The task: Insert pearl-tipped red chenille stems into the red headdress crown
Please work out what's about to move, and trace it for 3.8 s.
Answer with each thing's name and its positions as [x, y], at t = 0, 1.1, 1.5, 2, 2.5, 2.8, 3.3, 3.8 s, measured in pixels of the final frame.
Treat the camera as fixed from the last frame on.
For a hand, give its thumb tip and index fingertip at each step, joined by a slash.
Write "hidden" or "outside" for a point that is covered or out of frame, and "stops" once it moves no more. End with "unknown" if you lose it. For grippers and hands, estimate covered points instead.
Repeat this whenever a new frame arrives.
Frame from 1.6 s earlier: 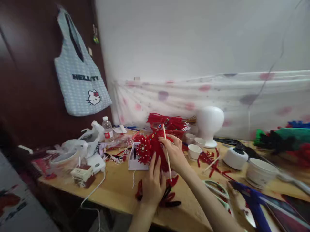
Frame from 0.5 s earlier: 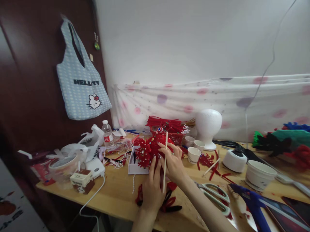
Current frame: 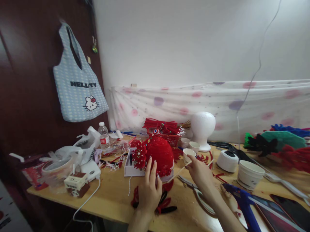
long wooden stick: [183, 169] [174, 176] stops
left hand: [155, 176]/[156, 161] [155, 176]/[155, 161] [154, 176]/[156, 161] [155, 177]/[156, 162] [148, 156]/[133, 142] [149, 155]/[138, 144] [149, 154]/[138, 144] [145, 152]/[144, 142]
right hand: [187, 162]/[184, 159] [150, 130]/[148, 137] [146, 135]/[146, 131] [143, 130]/[144, 129] [149, 122]/[144, 125] [142, 124]/[140, 125] [141, 125]/[139, 125] [152, 124]/[151, 124]

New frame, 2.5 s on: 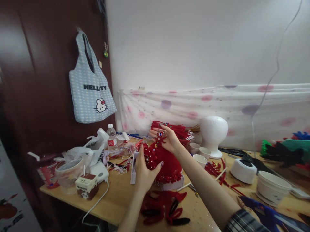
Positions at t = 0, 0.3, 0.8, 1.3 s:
left hand: [158, 162]/[142, 147] [159, 160]/[147, 148] [158, 160]/[147, 148] [156, 158]/[154, 147]
right hand: [160, 126]/[154, 129] [153, 128]/[150, 130] [152, 129]/[149, 130] [162, 129]/[161, 129]

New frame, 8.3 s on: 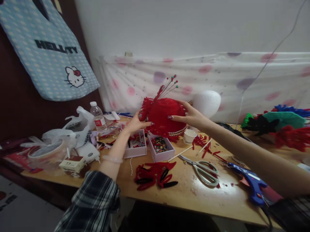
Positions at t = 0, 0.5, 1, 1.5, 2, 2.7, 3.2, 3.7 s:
red beaded headdress: [164, 117] [163, 119] [161, 134] [161, 135] [164, 137] [162, 137] stops
left hand: [154, 124]/[147, 111] [149, 122]/[154, 112] [145, 128]/[157, 119] [161, 118]/[159, 109] [164, 118]/[162, 110] [163, 111]/[162, 114] [160, 116]/[158, 115] [159, 114]/[156, 116]
right hand: [171, 118]/[174, 102] [167, 127]/[174, 111] [166, 150]/[166, 132] [166, 117]/[166, 116] [165, 115]/[166, 118] [162, 111]/[165, 117] [159, 112]/[161, 116] [158, 112]/[158, 115]

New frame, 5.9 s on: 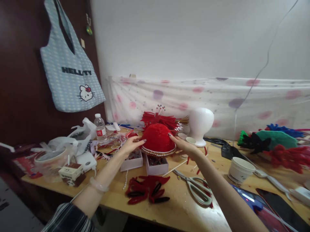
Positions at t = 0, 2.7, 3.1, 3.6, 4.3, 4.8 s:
red beaded headdress: [158, 139] [154, 153] [153, 150] stops
blue hot glue gun: [248, 198] [248, 198] [248, 198] [248, 198] [248, 198] [220, 195]
left hand: [148, 140]/[145, 139] [178, 175]/[181, 170] [178, 173]/[182, 172] [165, 182]/[167, 181] [158, 189]/[160, 191] [158, 190]/[161, 192]

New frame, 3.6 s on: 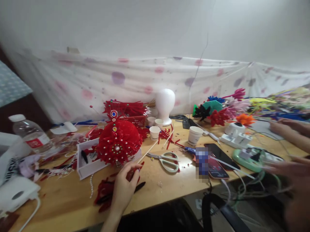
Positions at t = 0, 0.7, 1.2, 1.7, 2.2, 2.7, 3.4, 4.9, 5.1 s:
blue hot glue gun: [200, 155] [200, 155] [185, 159] [185, 158] [185, 158] [185, 158] [185, 158] [193, 158] [192, 155]
left hand: [138, 170]/[141, 168] [133, 180]/[136, 179] [133, 180]/[136, 181] stops

